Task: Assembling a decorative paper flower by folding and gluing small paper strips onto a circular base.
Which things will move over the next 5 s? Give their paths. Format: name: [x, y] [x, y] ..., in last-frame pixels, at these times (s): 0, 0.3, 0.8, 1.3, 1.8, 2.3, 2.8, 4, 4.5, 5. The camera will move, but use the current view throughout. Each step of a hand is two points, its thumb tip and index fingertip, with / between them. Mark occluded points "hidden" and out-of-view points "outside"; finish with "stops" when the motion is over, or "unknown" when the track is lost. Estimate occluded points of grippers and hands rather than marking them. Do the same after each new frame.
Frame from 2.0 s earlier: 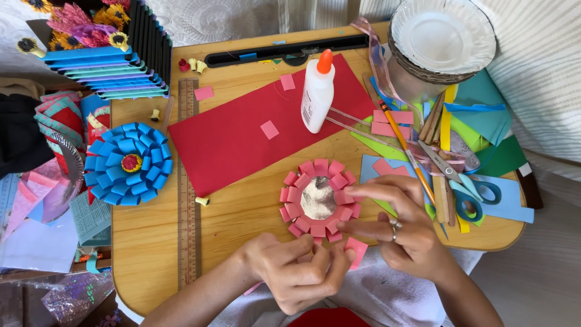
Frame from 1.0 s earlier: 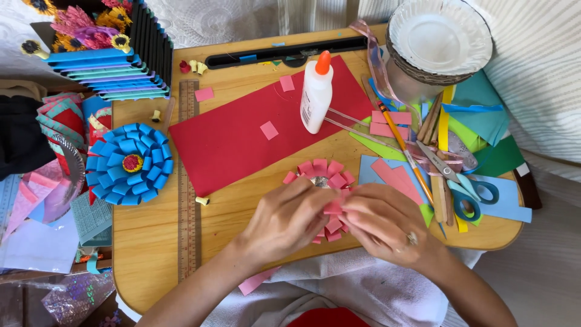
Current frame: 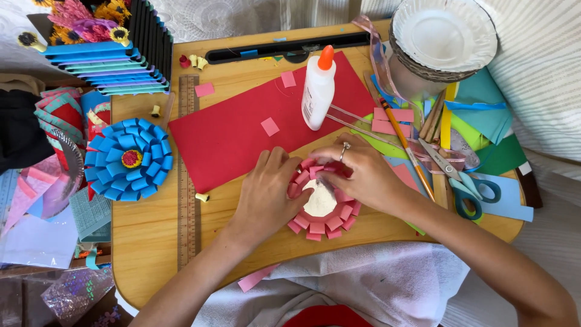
left hand: [305, 195]/[299, 165] [306, 195]/[300, 164] [307, 184]/[298, 167] [312, 186]/[303, 172] [313, 181]/[308, 157] [309, 179]/[305, 155] [308, 173]/[311, 150] [303, 171]/[287, 160] [286, 147]/[274, 160] [288, 157]/[293, 151]
right hand: [318, 174]/[309, 157] [318, 172]/[309, 159] [320, 175]/[309, 159] [322, 181]/[312, 140] [328, 176]/[313, 143] [325, 180]/[315, 138] [335, 167]/[321, 129] [351, 133]/[342, 117] [437, 127]/[452, 100] [389, 179]/[382, 147]

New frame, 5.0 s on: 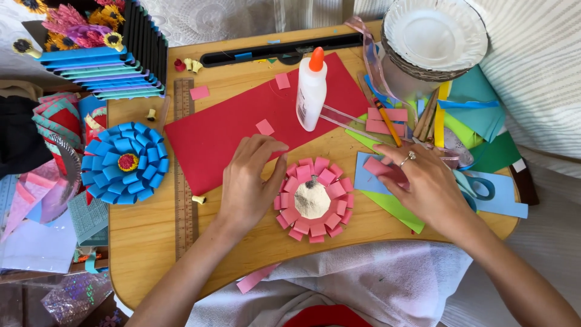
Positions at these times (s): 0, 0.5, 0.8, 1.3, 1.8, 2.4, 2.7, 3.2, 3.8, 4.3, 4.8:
small pink paper strip: [379, 169] [341, 176] [323, 186] [318, 185] [312, 172] [316, 166] [317, 171] [315, 177] [316, 167] [319, 175] [321, 211]
left hand: [282, 157]/[287, 152] [333, 203]/[336, 189] [324, 191]/[329, 189] [314, 184]/[327, 172] [319, 179]/[320, 153] [320, 177]/[318, 172] [324, 180]/[321, 172] [317, 174]/[320, 175] [323, 181]/[320, 180] [321, 182]/[317, 182] [311, 192]/[321, 203]
right hand: [384, 177]/[375, 146] [347, 183]/[355, 144] [337, 179]/[350, 146] [335, 191]/[327, 198] [331, 185]/[345, 165] [327, 178]/[346, 160] [327, 183]/[346, 164] [323, 187]/[343, 169] [326, 182]/[345, 163] [329, 187]/[351, 166] [346, 221]/[349, 225]

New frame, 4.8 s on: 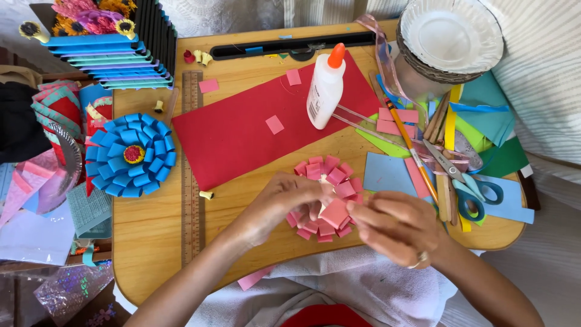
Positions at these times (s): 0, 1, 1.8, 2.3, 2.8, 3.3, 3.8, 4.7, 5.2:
white glue bottle with orange cap: [326, 89] [326, 89] [326, 89] [324, 83] [336, 96] [437, 72] [463, 153] [483, 238] [469, 234]
small pink paper strip: [335, 213] [326, 185] [293, 146] [289, 144] [298, 151] [321, 179] [333, 188] [349, 214] [348, 210]
left hand: [325, 194]/[334, 205] [319, 184]/[328, 170] [285, 146]/[292, 137] [281, 145]/[288, 135] [289, 151]/[298, 145] [316, 175]/[324, 180] [326, 190]/[333, 169] [336, 223]/[330, 221] [337, 223]/[331, 220]
right hand: [358, 223]/[362, 228] [364, 182]/[331, 172] [350, 94]/[328, 97] [351, 87]/[329, 92] [355, 95]/[353, 91] [437, 103]/[434, 61] [446, 174]/[464, 132] [487, 248]/[508, 211] [455, 246]/[476, 210]

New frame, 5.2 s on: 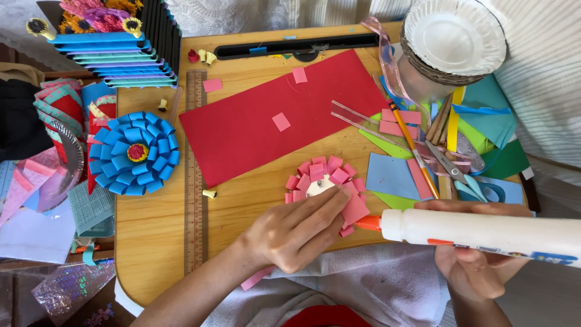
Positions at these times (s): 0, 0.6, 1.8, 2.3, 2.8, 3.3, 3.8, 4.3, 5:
white glue bottle with orange cap: [477, 233] [476, 243] [432, 105] [358, 52] [358, 62] stops
right hand: [460, 245]/[482, 210] [456, 247]/[482, 218] [401, 100]/[391, 104] [367, 68]/[353, 70] [423, 139]/[392, 150] [399, 228]/[352, 225] [398, 220]/[360, 219] [407, 221]/[361, 214] [411, 208]/[372, 197]

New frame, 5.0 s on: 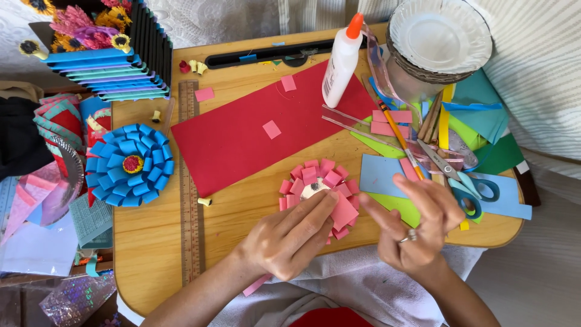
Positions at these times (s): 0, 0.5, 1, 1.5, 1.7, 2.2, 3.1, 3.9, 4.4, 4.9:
small pink paper strip: [343, 213] [348, 201] [346, 198] [344, 197] [344, 197] [344, 198] [342, 204] [338, 198] [333, 203] [332, 202]
left hand: [330, 220]/[327, 218] [343, 216]/[340, 208] [341, 212]/[342, 196] [340, 208]/[340, 198] [342, 209]/[341, 199] [339, 207]/[341, 197] [337, 207]/[338, 202] [336, 203]/[336, 194] [331, 198]/[333, 190] [327, 198]/[330, 191]
right hand: [402, 206]/[363, 197] [349, 217]/[373, 168] [349, 205]/[368, 166] [343, 205]/[365, 165] [343, 206]/[364, 165] [341, 206]/[361, 166] [342, 204]/[358, 168] [346, 192]/[368, 161] [360, 194]/[335, 190] [366, 192]/[329, 189]

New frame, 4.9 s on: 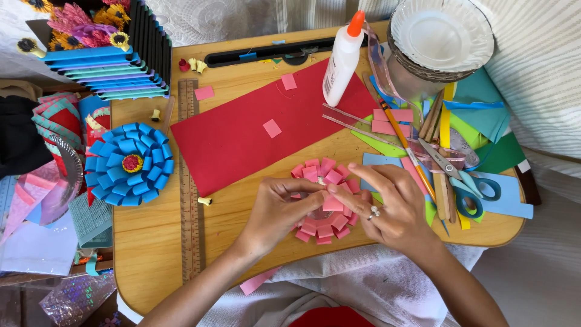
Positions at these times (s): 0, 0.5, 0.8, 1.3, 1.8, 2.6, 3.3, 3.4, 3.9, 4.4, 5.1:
white glue bottle with orange cap: [343, 62] [343, 62] [343, 62] [341, 60] [384, 86] [410, 131] [378, 68] [365, 51] [347, 51] [347, 57] [347, 57]
small pink paper strip: [333, 202] [322, 179] [307, 164] [307, 165] [321, 181] [327, 192] [325, 189] [325, 189] [323, 187] [326, 187] [323, 182]
left hand: [328, 198]/[332, 190] [314, 183]/[317, 174] [299, 167]/[302, 160] [300, 168]/[303, 162] [315, 184]/[319, 178] [321, 187]/[325, 185] [319, 185]/[323, 187] [318, 184]/[322, 186] [317, 184]/[320, 182] [319, 184]/[325, 177] [314, 182]/[320, 176]
right hand: [368, 191]/[331, 189] [397, 151]/[377, 130] [352, 98]/[359, 76] [368, 75]/[348, 71] [392, 87]/[386, 72] [400, 155]/[433, 100] [368, 81]/[339, 85] [355, 62]/[348, 73] [346, 78]/[320, 79] [350, 198]/[320, 176] [362, 192]/[337, 167]

